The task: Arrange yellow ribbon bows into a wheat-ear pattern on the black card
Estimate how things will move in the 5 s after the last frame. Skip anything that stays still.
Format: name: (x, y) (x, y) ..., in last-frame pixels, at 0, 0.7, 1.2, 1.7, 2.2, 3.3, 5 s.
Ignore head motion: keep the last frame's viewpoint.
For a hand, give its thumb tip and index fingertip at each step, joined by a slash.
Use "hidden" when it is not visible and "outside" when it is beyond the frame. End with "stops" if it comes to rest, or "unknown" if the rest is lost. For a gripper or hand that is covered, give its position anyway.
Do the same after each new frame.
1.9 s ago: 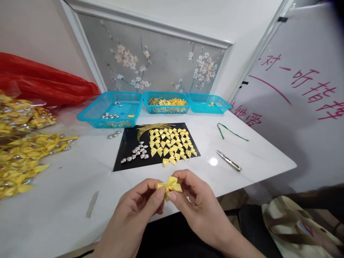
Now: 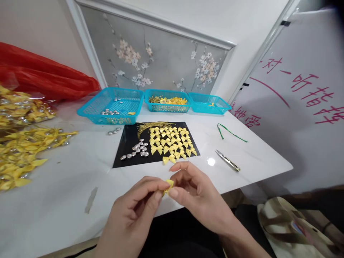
yellow ribbon bow: (169, 186) (169, 191) (167, 188) (164, 187) (164, 187) (165, 186) (157, 159)
left hand: (164, 190)/(170, 186) (163, 184)/(167, 174) (167, 184)/(165, 196) (154, 177)/(161, 192) (163, 184)/(163, 191) (162, 182)/(161, 189) (134, 172)/(132, 169)
right hand: (169, 188)/(172, 174) (170, 181)/(172, 170) (171, 178)/(171, 169) (169, 180)/(169, 171) (168, 178)/(169, 184) (166, 177)/(167, 183) (161, 155)/(163, 160)

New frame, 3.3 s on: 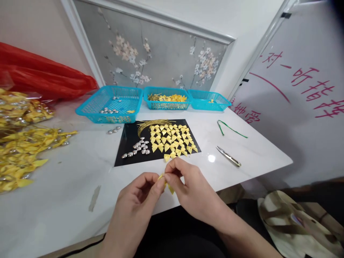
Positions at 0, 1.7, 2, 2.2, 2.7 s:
yellow ribbon bow: (167, 183) (158, 156) (155, 157) stops
left hand: (164, 179)/(163, 186) (135, 170)/(133, 167) (132, 177)/(128, 174) unknown
right hand: (167, 174)/(169, 180) (162, 153)/(163, 158) (163, 152)/(160, 158) (164, 150)/(160, 153) (202, 154)/(196, 157)

